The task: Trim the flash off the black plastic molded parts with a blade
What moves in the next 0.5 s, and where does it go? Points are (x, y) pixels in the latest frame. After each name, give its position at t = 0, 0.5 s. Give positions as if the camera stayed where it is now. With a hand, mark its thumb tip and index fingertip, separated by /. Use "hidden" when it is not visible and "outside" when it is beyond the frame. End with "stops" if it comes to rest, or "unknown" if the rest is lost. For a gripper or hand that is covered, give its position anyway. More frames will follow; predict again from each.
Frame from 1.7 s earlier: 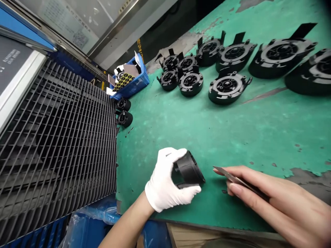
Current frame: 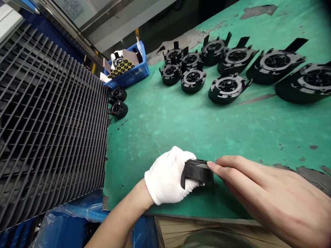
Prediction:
right hand: (232, 182)/(205, 167) (238, 190)/(207, 174)

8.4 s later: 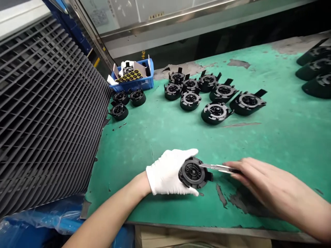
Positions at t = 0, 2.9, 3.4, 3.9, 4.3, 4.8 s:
metal trimming knife: (220, 168) (208, 172) (208, 173) (208, 172) (208, 172) (211, 171)
left hand: (203, 202)/(198, 152) (211, 202)/(190, 168) (212, 204)/(191, 168) (211, 204)/(191, 168) (210, 202)/(192, 167) (210, 203)/(194, 164)
right hand: (231, 176)/(224, 170) (224, 181)/(213, 172) (225, 186)/(212, 173) (226, 184)/(212, 173) (238, 187)/(208, 173) (223, 178)/(218, 172)

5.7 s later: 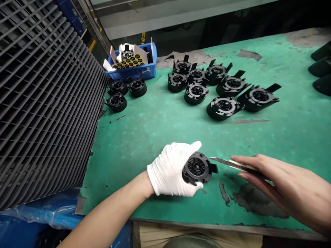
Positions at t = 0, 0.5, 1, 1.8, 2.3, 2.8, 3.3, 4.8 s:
metal trimming knife: (233, 165) (215, 161) (211, 161) (211, 161) (212, 164) (215, 169) (215, 176) (222, 173)
left hand: (198, 186)/(200, 144) (189, 178)/(200, 148) (207, 198)/(199, 150) (205, 198)/(200, 150) (204, 199)/(200, 150) (206, 197)/(200, 151) (204, 197)/(203, 151) (211, 194)/(202, 161)
right hand: (242, 175)/(229, 163) (224, 163)/(216, 155) (219, 162)/(214, 157) (231, 156)/(211, 156) (225, 177)/(210, 157) (248, 179)/(220, 162) (254, 204)/(223, 173) (261, 193)/(226, 169)

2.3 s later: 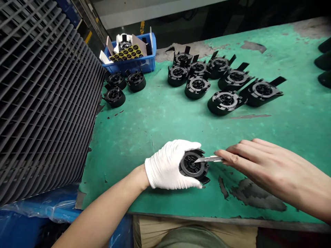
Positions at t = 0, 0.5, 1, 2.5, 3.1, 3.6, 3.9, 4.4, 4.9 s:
metal trimming knife: (212, 159) (215, 164) (215, 171) (222, 168) (222, 172) (221, 175) (221, 176) (226, 180) (218, 166)
round black plastic molded part: (193, 165) (194, 165) (194, 165) (199, 168) (199, 167) (199, 167) (198, 167) (197, 159) (196, 165)
left hand: (203, 193)/(201, 146) (205, 192)/(200, 146) (203, 191)/(203, 147) (210, 188)/(202, 156) (207, 189)/(201, 155) (207, 193)/(198, 154) (206, 194)/(198, 154) (207, 191)/(188, 157) (204, 196)/(200, 144)
right hand: (224, 172)/(210, 152) (248, 174)/(220, 157) (253, 197)/(223, 168) (261, 188)/(226, 164) (268, 202)/(229, 168) (263, 208)/(229, 172) (265, 211)/(231, 171) (240, 197)/(227, 176) (252, 179)/(223, 161)

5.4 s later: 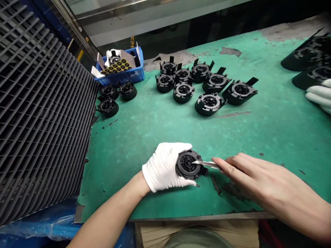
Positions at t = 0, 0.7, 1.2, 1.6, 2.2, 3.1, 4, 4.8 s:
metal trimming knife: (209, 164) (214, 162) (217, 160) (215, 161) (215, 161) (215, 165) hidden (210, 161)
left hand: (198, 192)/(191, 146) (202, 183)/(189, 152) (207, 185)/(195, 150) (208, 185)/(193, 152) (207, 184)/(195, 153) (208, 185)/(194, 153) (205, 191)/(187, 154) (203, 192)/(191, 143)

